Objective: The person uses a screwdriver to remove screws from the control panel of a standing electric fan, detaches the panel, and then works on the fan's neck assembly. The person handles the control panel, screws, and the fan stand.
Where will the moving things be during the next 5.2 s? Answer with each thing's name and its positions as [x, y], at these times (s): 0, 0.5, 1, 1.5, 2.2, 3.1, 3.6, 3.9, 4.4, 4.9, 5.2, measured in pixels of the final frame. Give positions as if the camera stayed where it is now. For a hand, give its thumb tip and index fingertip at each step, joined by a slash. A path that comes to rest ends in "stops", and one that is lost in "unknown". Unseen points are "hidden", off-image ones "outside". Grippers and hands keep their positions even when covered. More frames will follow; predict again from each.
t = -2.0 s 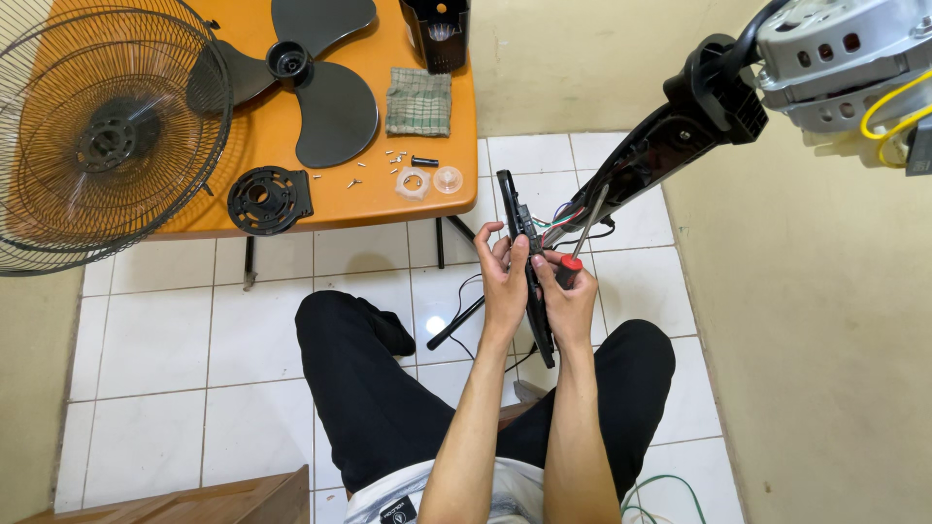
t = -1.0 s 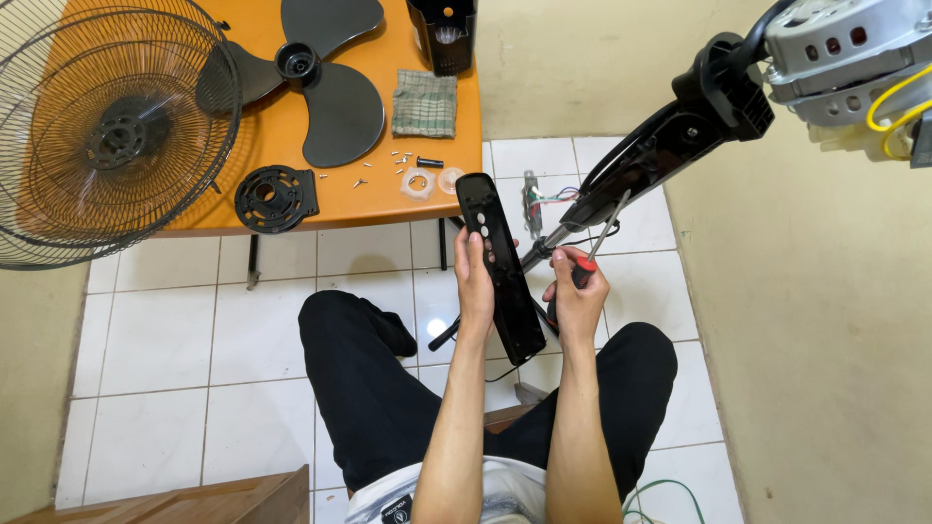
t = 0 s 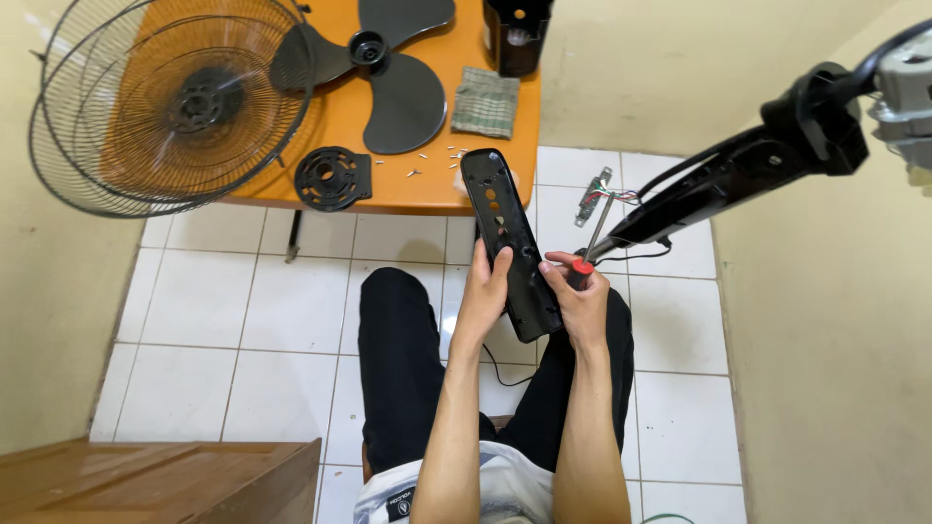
black control panel cover: [511, 245] [423, 200] [443, 73] [463, 57] [448, 61] stops
red and black screwdriver: [585, 259] [501, 247] [513, 124] [540, 136] [546, 163] [510, 150] [509, 149] [509, 147] [521, 158] [605, 264] [707, 300]
left hand: [509, 249]/[507, 233] [430, 242]/[424, 210] [448, 118]/[431, 89] [461, 83]/[445, 75] [475, 168]/[468, 142] [473, 177]/[460, 153] [472, 177]/[460, 154] [472, 178]/[460, 155] [473, 179]/[458, 149] [556, 169]/[550, 129] [695, 149]/[706, 99]
right hand: [543, 267]/[547, 257] [466, 262]/[470, 242] [476, 134]/[484, 124] [529, 156]/[522, 139] [531, 180]/[528, 177] [508, 153]/[522, 148] [499, 167]/[517, 152] [495, 167]/[517, 150] [516, 184]/[528, 160] [607, 294]/[605, 268] [710, 332]/[692, 302]

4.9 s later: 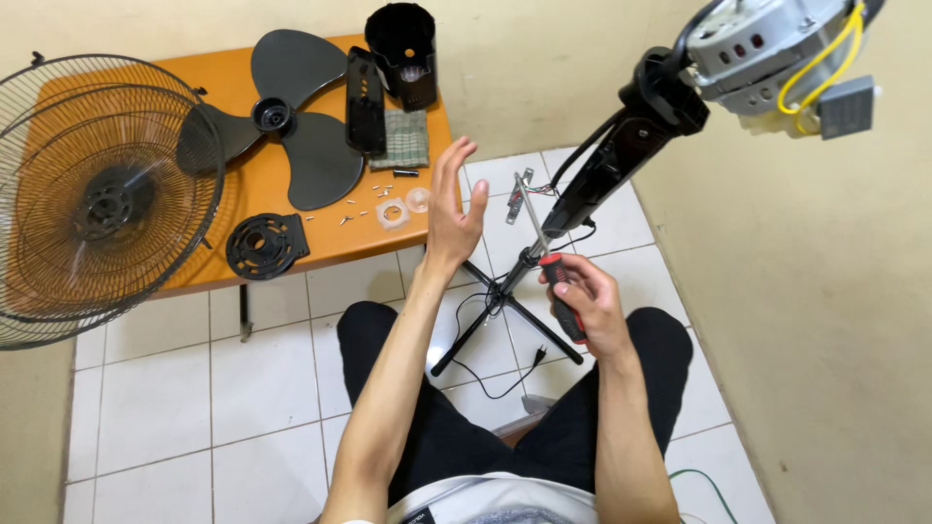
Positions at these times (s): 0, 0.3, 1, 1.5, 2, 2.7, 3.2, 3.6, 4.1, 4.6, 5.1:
red and black screwdriver: [549, 255] [641, 266] [618, 258] [613, 250] [648, 243] [729, 203] [715, 210] [713, 219] [703, 219] [701, 219] [679, 231]
grey wired switch module: [518, 196] [521, 194] [528, 188] [511, 206] [513, 207] [506, 214] [521, 232] stops
black fan stand with motor: [619, 153] [619, 153] [606, 164] [590, 148] [595, 148] [597, 147] [605, 143] stops
left hand: [483, 180]/[469, 145] [595, 138]/[594, 94] [603, 117]/[594, 141] [598, 133]/[594, 127] [602, 129]/[599, 126] [615, 150]/[595, 127] [629, 153]/[607, 121] [632, 164]/[605, 122] [622, 160]/[603, 115] stops
right hand: [557, 282]/[550, 259] [650, 293]/[629, 271] [630, 285]/[605, 267] [632, 272]/[605, 259] [681, 257]/[635, 241] [742, 232]/[768, 184] [741, 238]/[738, 220] [734, 259]/[747, 227] [796, 276]/[813, 254] [755, 269]/[762, 243] [689, 258]/[686, 264]

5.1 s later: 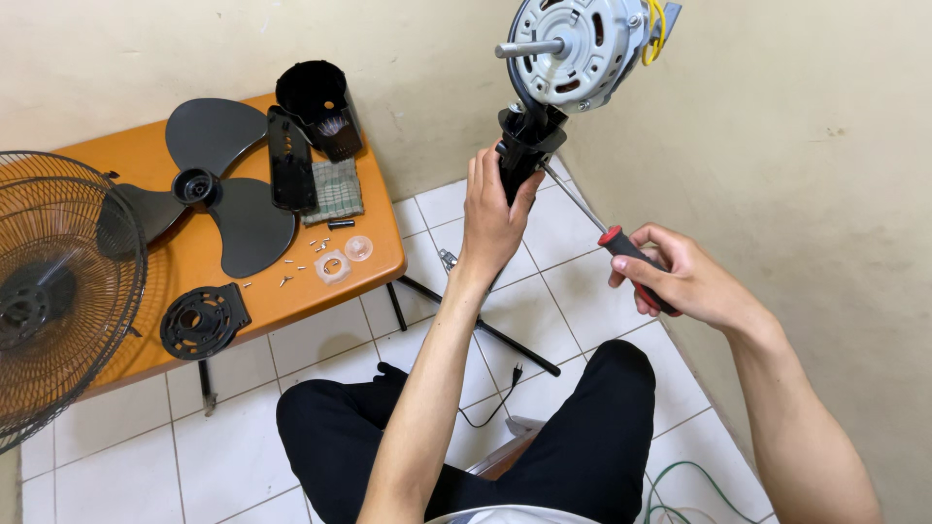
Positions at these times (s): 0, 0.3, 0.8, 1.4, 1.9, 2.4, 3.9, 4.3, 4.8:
red and black screwdriver: [606, 231] [611, 228] [606, 234] [619, 227] [597, 235] [591, 241] [630, 222] [629, 221] [635, 227]
left hand: [539, 175]/[512, 137] [538, 175]/[511, 138] [539, 176]/[510, 138] [584, 186]/[503, 135] [565, 176]/[506, 129] [560, 178]/[503, 128] [541, 184]/[519, 134] [538, 184]/[517, 131] [543, 191]/[517, 138]
right hand: [619, 256]/[620, 261] [633, 229]/[610, 257] [623, 249]/[624, 243] [629, 255]/[639, 222] [596, 258]/[590, 241] [621, 250]/[575, 273] [644, 243]/[649, 234] [632, 247]/[650, 222] [644, 249]/[652, 229]

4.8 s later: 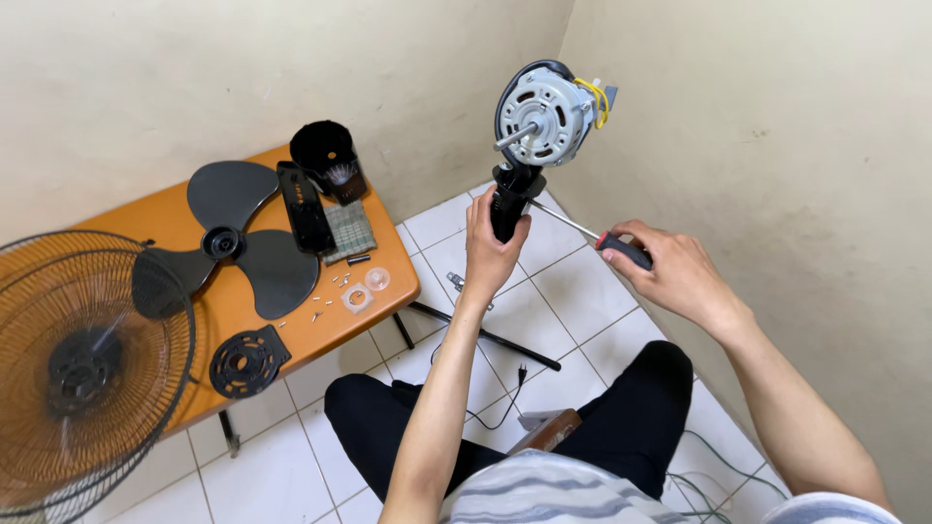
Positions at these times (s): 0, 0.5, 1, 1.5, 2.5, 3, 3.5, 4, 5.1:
right hand: [608, 254]/[611, 237] [616, 262]/[610, 239] [619, 262]/[617, 238] [616, 265]/[617, 243] [617, 265]/[622, 243] [621, 275]/[615, 245] [618, 263]/[616, 250] [622, 260]/[620, 243] [618, 269]/[611, 248]

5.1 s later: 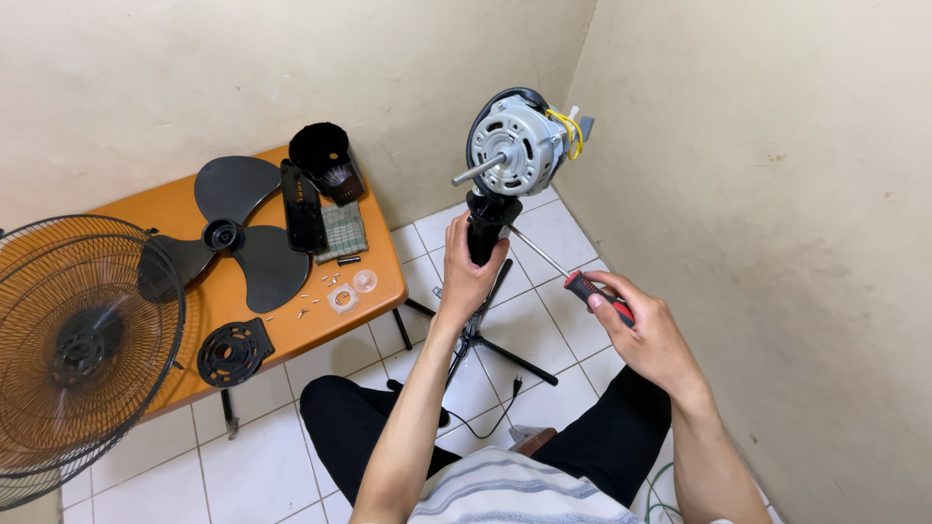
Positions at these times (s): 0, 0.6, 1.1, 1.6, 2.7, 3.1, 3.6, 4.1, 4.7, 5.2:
red and black screwdriver: [568, 275] [568, 280] [568, 279] [572, 277] [553, 324] [559, 291] stops
right hand: [588, 301]/[585, 277] [587, 300]/[588, 278] [587, 306]/[591, 280] [590, 307]/[592, 284] [573, 350]/[564, 331] [573, 322]/[577, 298] [573, 325]/[576, 301] [589, 318]/[571, 303] [587, 311]/[577, 294] [575, 318]/[585, 295]

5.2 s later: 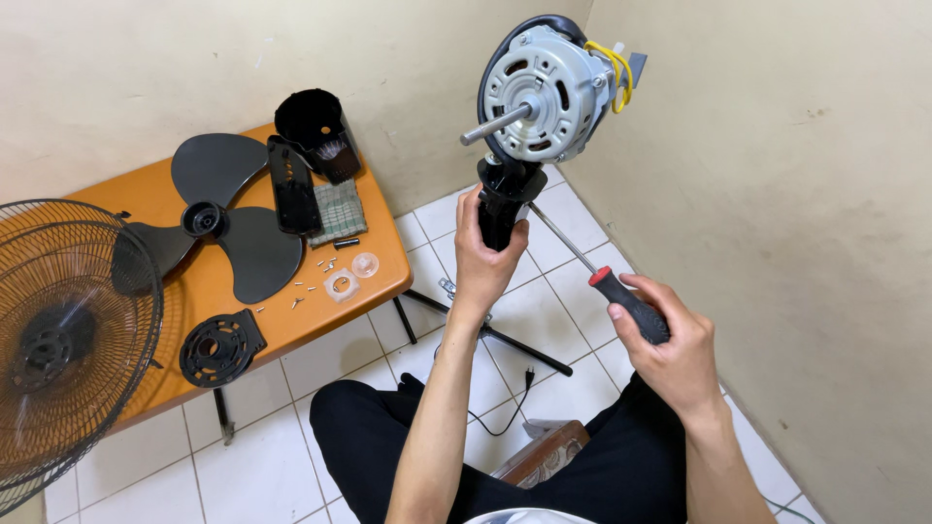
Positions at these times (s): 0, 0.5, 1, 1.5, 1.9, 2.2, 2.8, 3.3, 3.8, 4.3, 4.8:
red and black screwdriver: [597, 272] [603, 266] [605, 267] [606, 253] [597, 273] [615, 249] [611, 233] [592, 248] [607, 242] [610, 234] [618, 230]
black fan stand with motor: [499, 213] [497, 213] [497, 212] [495, 207] [492, 224] [501, 211] [494, 191] stops
left hand: [522, 224]/[494, 179] [520, 225]/[493, 181] [519, 225]/[493, 181] [517, 217]/[497, 183] [512, 220]/[491, 184] [518, 216]/[498, 184] [520, 205]/[493, 169] stops
right hand: [616, 305]/[627, 277] [627, 305]/[642, 283] [649, 296]/[664, 272] [671, 280]/[692, 258] [673, 309]/[682, 284] [685, 282]/[711, 261] [663, 282]/[684, 241] [632, 269]/[624, 268] [649, 259]/[649, 258] [652, 275]/[667, 248] [658, 273]/[677, 238]

